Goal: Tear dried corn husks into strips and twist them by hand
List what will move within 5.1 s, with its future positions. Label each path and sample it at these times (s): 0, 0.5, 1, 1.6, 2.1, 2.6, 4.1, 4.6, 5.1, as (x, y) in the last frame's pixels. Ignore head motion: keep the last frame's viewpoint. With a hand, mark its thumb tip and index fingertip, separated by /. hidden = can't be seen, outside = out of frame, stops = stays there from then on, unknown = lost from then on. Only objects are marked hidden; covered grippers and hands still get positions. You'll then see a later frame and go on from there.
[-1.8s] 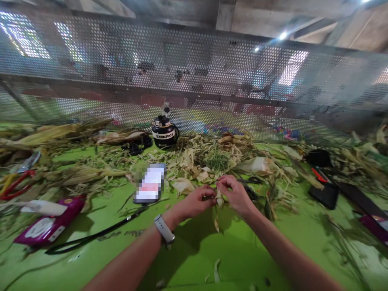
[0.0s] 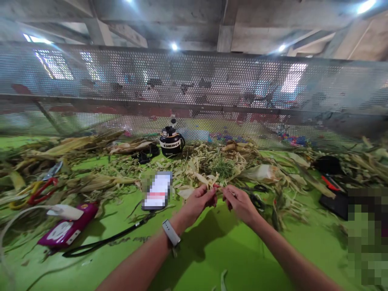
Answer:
pale corn husk strips: (217, 188) (208, 182) (207, 182) (224, 194) (217, 194) (220, 211) (214, 185) (212, 187) (217, 188)
left hand: (218, 189)/(217, 193) (211, 183)/(214, 180) (209, 181)/(211, 177) (226, 197)/(221, 210) (220, 192)/(215, 201) (230, 212)/(222, 217) (213, 185)/(216, 181) (214, 185)/(212, 184) (218, 189)/(217, 192)
right hand: (221, 189)/(226, 202) (219, 191)/(220, 201) (207, 207)/(212, 218) (226, 185)/(226, 193) (220, 195)/(225, 206) (223, 193)/(222, 188) (226, 187)/(225, 197) (212, 202)/(217, 216) (223, 188)/(227, 204)

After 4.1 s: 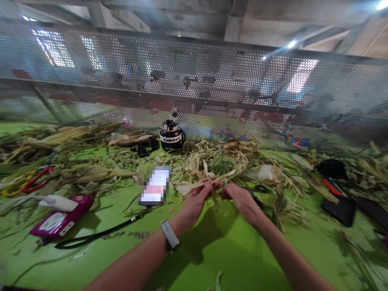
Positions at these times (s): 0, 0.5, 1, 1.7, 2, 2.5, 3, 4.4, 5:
pale corn husk strips: (214, 184) (211, 186) (217, 187) (223, 198) (226, 205) (224, 206) (225, 215) (214, 185) (225, 192)
left hand: (213, 184)/(216, 180) (215, 184)/(212, 183) (218, 189)/(217, 191) (222, 193)/(222, 200) (227, 200)/(226, 210) (232, 208)/(227, 213) (234, 217)/(227, 224) (216, 189)/(215, 185) (220, 196)/(218, 193)
right hand: (226, 187)/(225, 197) (211, 201)/(215, 216) (223, 188)/(227, 204) (234, 181)/(233, 200) (227, 184)/(232, 199) (230, 185)/(226, 188) (218, 193)/(215, 196) (224, 187)/(222, 190) (248, 171)/(246, 180)

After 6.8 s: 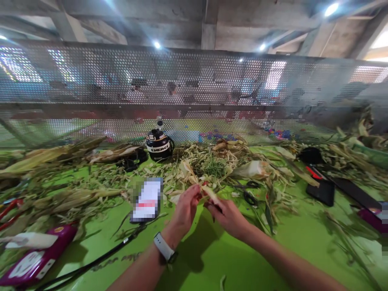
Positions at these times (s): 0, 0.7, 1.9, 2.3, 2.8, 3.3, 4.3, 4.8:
pale corn husk strips: (203, 191) (212, 193) (215, 196) (215, 195) (215, 194) (212, 193) stops
left hand: (199, 187)/(202, 188) (215, 198)/(214, 195) (213, 202)/(213, 199) (211, 196)/(209, 195) (216, 199)/(216, 197) (212, 196)/(198, 191) (214, 198)/(209, 195) (213, 199)/(211, 195)
right hand: (208, 205)/(208, 212) (218, 193)/(215, 195) (220, 191)/(217, 194) (217, 193)/(216, 196) (215, 193)/(219, 199) (213, 195)/(216, 196) (215, 193)/(215, 191) (215, 191)/(215, 195)

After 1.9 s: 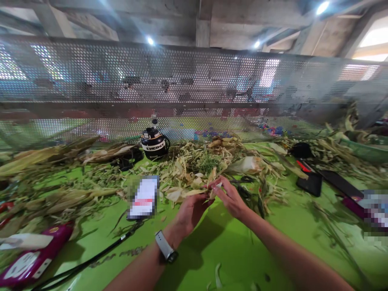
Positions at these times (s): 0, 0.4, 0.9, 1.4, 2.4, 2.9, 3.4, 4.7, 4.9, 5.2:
pale corn husk strips: (210, 191) (210, 190) (210, 188) (207, 188) (207, 185) (207, 187) (200, 185) (201, 188) (203, 187) (208, 190)
left hand: (208, 197)/(208, 193) (206, 191)/(204, 190) (211, 194)/(211, 192) (207, 191)/(193, 187) (209, 192)/(204, 190) (207, 193)/(206, 190) (201, 187)/(198, 187) (202, 189)/(199, 185) (203, 191)/(199, 187) (210, 197)/(208, 196)
right hand: (214, 186)/(212, 189) (211, 187)/(211, 191) (210, 187)/(214, 193) (208, 190)/(211, 190) (209, 187)/(210, 186) (209, 185)/(210, 190) (207, 193)/(206, 197) (210, 196)/(209, 200) (211, 193)/(208, 193) (213, 186)/(213, 188)

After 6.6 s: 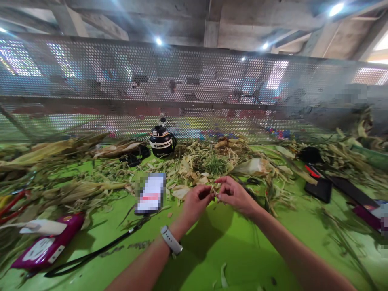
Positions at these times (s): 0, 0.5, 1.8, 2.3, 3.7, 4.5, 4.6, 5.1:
pale corn husk strips: (215, 191) (215, 194) (226, 212) (218, 196) (209, 184) (209, 187) stops
left hand: (217, 195)/(215, 193) (219, 199)/(217, 199) (228, 217)/(231, 217) (223, 201)/(219, 205) (214, 186)/(215, 186) (214, 187)/(212, 192) (215, 188)/(213, 190) (221, 198)/(220, 197)
right hand: (217, 197)/(215, 185) (217, 193)/(215, 182) (217, 187)/(219, 190) (221, 183)/(227, 192) (211, 193)/(215, 202) (218, 182)/(221, 198) (218, 184)/(221, 197) (219, 182)/(215, 185)

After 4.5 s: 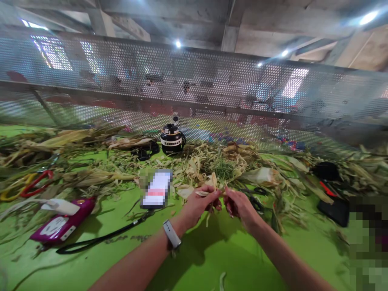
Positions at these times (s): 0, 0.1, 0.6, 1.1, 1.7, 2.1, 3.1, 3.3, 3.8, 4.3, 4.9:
pale corn husk strips: (215, 191) (216, 192) (217, 192) (223, 211) (225, 209) (222, 197) (219, 192) (217, 191) (212, 184) (213, 187) (214, 188)
left hand: (221, 192)/(218, 196) (222, 193)/(219, 195) (227, 203)/(226, 202) (232, 222)/(230, 225) (233, 215)/(231, 221) (227, 199)/(225, 206) (220, 191)/(221, 194) (221, 193)/(219, 197) (216, 186)/(217, 184) (218, 188)/(219, 189) (217, 188)/(215, 192)
right hand: (225, 187)/(226, 204) (225, 189)/(226, 203) (226, 187)/(222, 190) (220, 197)/(215, 193) (222, 192)/(222, 190) (232, 181)/(225, 186) (227, 186)/(229, 199) (220, 195)/(223, 206) (223, 194)/(223, 196) (212, 205)/(216, 211) (217, 199)/(221, 209)

